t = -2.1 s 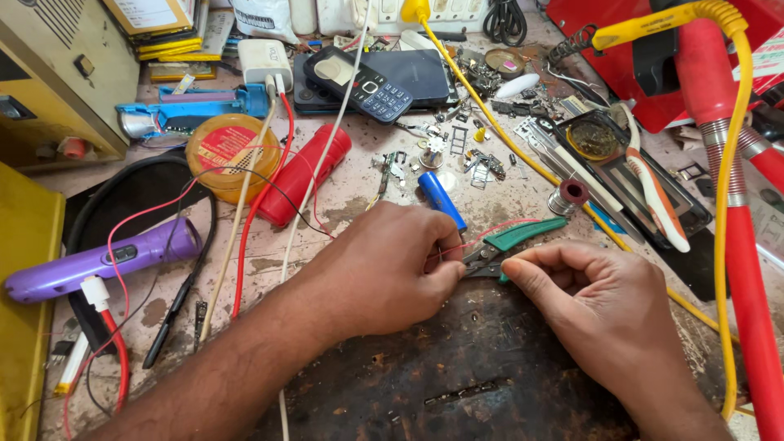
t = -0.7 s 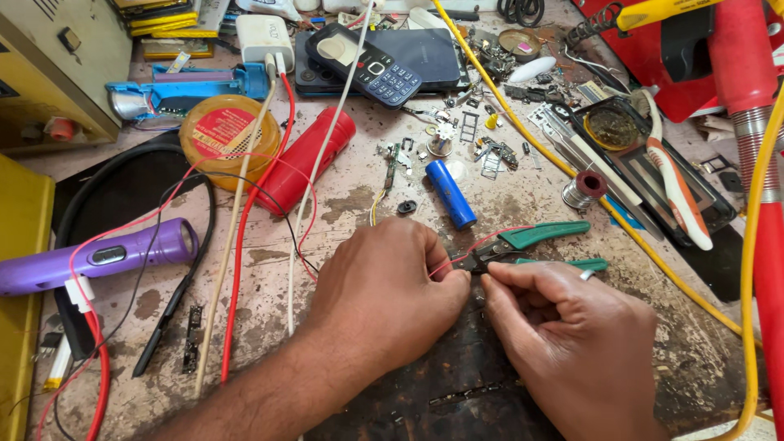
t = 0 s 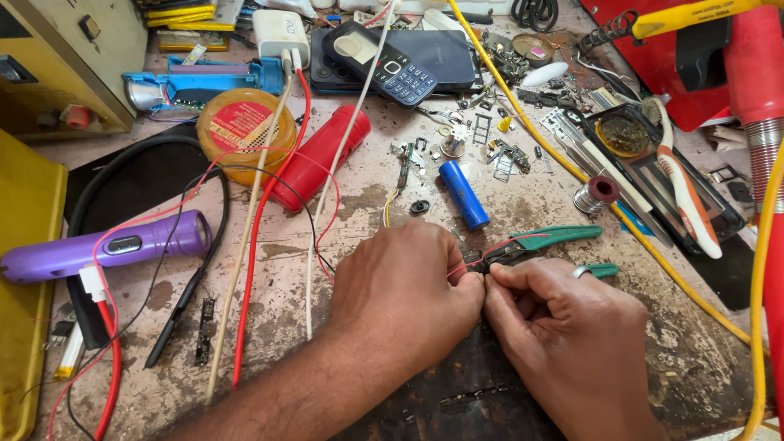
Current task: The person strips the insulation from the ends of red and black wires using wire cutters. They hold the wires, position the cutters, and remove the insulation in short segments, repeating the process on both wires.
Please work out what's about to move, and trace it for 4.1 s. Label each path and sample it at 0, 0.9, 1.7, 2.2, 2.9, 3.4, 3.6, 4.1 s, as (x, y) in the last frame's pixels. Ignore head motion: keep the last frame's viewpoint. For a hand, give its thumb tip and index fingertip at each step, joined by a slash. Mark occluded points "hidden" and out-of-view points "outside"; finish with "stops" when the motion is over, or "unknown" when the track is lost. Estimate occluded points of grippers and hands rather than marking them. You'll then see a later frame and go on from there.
half razor blade: (485, 274) (481, 270) (474, 269) (476, 265) (472, 259) (516, 279) (510, 297) (514, 302)
left hand: (468, 282)/(446, 287) (462, 295)/(454, 292) (460, 291)/(453, 290) (456, 287)/(453, 288) (458, 273)/(454, 275) (473, 278)/(459, 282) (477, 277)/(466, 278) (490, 285)/(480, 289)
right hand: (491, 283)/(502, 270) (488, 275)/(498, 263) (482, 276)/(492, 271) (481, 273)/(492, 267) (479, 268)/(486, 258) (533, 299)/(535, 284) (529, 300)/(536, 276) (533, 282)/(525, 251)

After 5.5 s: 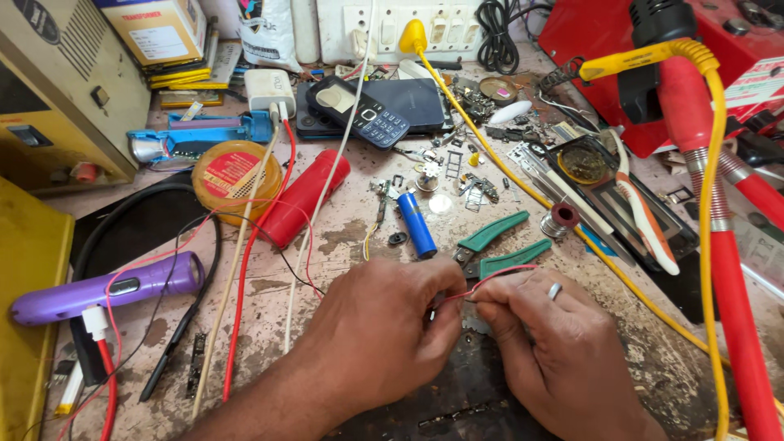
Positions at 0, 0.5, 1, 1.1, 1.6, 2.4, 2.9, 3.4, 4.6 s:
thin red wire: (311, 233) (288, 240) (304, 243) (305, 240) (309, 238) (311, 237) (311, 228) (318, 228) (325, 230)
thin black wire: (251, 223) (177, 206) (247, 223) (247, 223) (248, 227) (250, 218) (252, 221) (256, 236) (257, 233)
half razor blade: (475, 325) (475, 325) (475, 325) (475, 325) (489, 360) (478, 303) (461, 277) (441, 272) (435, 272)
left hand: (455, 308)/(451, 299) (445, 272)/(444, 264) (436, 287)/(436, 283) (434, 280)/(427, 277) (436, 279)/(431, 271) (423, 281)/(409, 280) (434, 288)/(416, 282) (434, 290)/(415, 280) (430, 292)/(415, 289)
right hand: (486, 306)/(487, 292) (501, 317)/(502, 299) (510, 331)/(510, 305) (495, 356)/(499, 322) (529, 383)/(486, 340) (502, 311)/(500, 295) (486, 290)/(485, 274) (457, 279)/(458, 264) (453, 284)/(454, 272)

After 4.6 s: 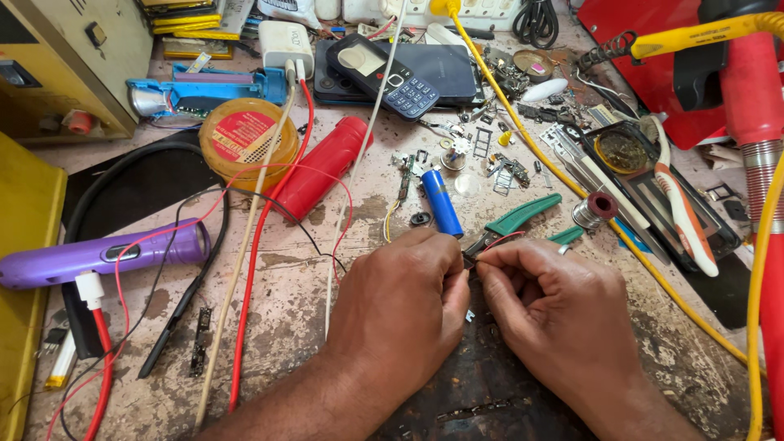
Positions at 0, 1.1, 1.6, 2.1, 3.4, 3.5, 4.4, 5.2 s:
thin black wire: (276, 203) (275, 191) (273, 184) stops
left hand: (463, 280)/(447, 275) (449, 267)/(424, 261) (450, 263)/(425, 257) (450, 265)/(420, 255) stops

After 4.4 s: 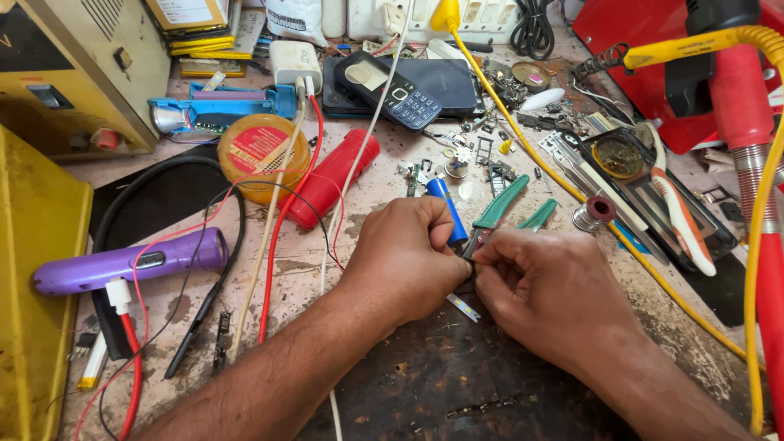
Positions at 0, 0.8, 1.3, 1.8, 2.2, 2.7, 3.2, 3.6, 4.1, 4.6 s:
thin red wire: (343, 206) (344, 209) (342, 208) (341, 209) (339, 211) (339, 208) (340, 208) (341, 208) (343, 222) (353, 229)
half razor blade: (472, 263) (471, 265) (475, 264) (472, 264) (484, 266) hidden hidden hidden (492, 266) (475, 258)
left hand: (453, 265)/(422, 256) (457, 266)/(425, 255) (457, 268)/(423, 254) (456, 267)/(423, 254) (454, 267)/(423, 258) (484, 280)/(459, 256) (460, 271)/(453, 270) (455, 274)/(448, 278) (459, 270)/(442, 287) (454, 268)/(436, 285)
right hand: (480, 266)/(482, 256) (483, 266)/(483, 263) (483, 274)/(489, 262) (477, 269)/(481, 254) (499, 279)/(495, 266) (536, 256)/(513, 236) (501, 270)/(500, 258) (507, 276)/(492, 261) (497, 275)/(502, 245) (487, 276)/(491, 258)

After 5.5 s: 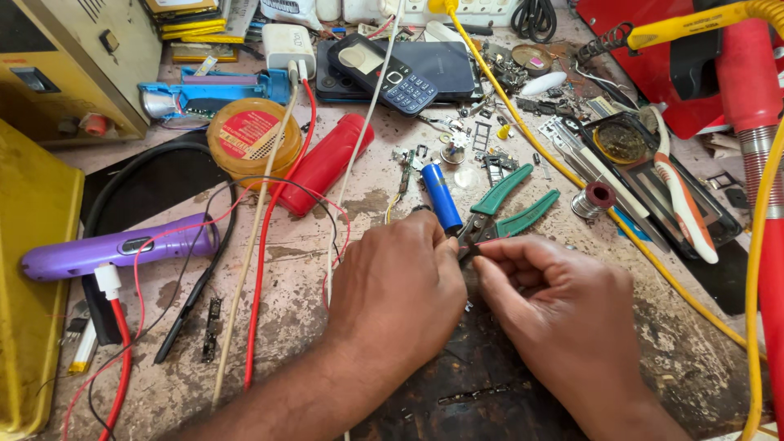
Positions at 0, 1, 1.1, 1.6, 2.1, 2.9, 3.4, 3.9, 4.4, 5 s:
thin red wire: (347, 220) (342, 202) (341, 202) (343, 206) (379, 221) (381, 210) (384, 212) (385, 215) (375, 215) (377, 196)
thin black wire: (288, 183) (277, 177) (276, 176) (274, 181) (304, 227) (300, 237) (305, 241) (302, 240) (292, 183) (292, 183)
half razor blade: (472, 247) (464, 247) (466, 248) (501, 246) (545, 300) (527, 286) (529, 305) (522, 306) (519, 307) (526, 315)
left hand: (453, 243)/(437, 254) (459, 265)/(445, 258) (461, 276)/(441, 262) (463, 265)/(447, 272) (513, 313)/(508, 314) (505, 314)/(485, 315) (503, 316)/(481, 318) (504, 319)/(483, 319) (496, 306)/(504, 278) (515, 343)/(563, 305)
right hand: (487, 269)/(488, 251) (475, 262)/(482, 251) (476, 263)/(482, 250) (520, 267)/(521, 251) (563, 323)/(559, 291) (545, 291)/(545, 275) (536, 327)/(551, 309) (529, 326)/(543, 307) (530, 331)/(538, 320) (541, 332)/(546, 323)

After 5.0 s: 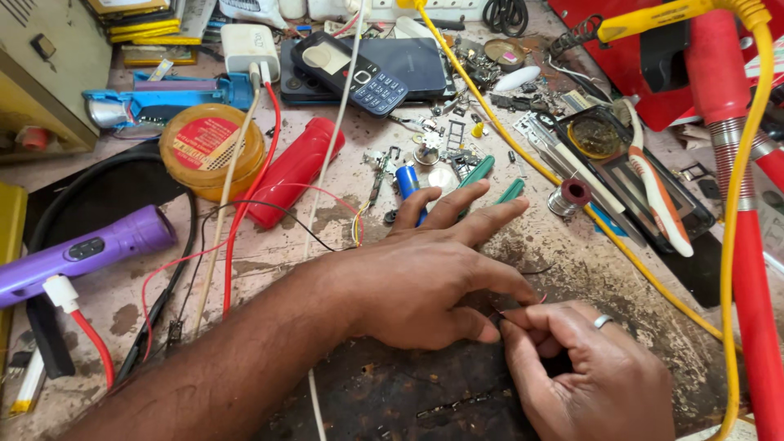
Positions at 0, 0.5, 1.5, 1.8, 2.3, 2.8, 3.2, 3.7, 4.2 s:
thin red wire: (339, 201) (335, 201) (327, 210) (323, 213) (318, 211) stops
half razor blade: (497, 314) (495, 314) (530, 337) (498, 330) (486, 333) (478, 340) (483, 345) (481, 343) (483, 334)
left hand: (485, 344)/(531, 302) (472, 334)/(544, 300) (471, 348)/(510, 329) (464, 359)/(512, 320) (460, 368)/(512, 318) (456, 373)/(506, 320) (451, 375)/(507, 320) (452, 379)/(508, 319) (454, 382)/(512, 319)
right hand: (513, 331)/(517, 321) (512, 336)/(519, 323) (544, 347)/(566, 315) (509, 350)/(519, 323) (497, 351)/(501, 335) (488, 356)/(497, 339) (496, 360)/(500, 342) (492, 364)/(501, 348) (506, 357)/(501, 334)

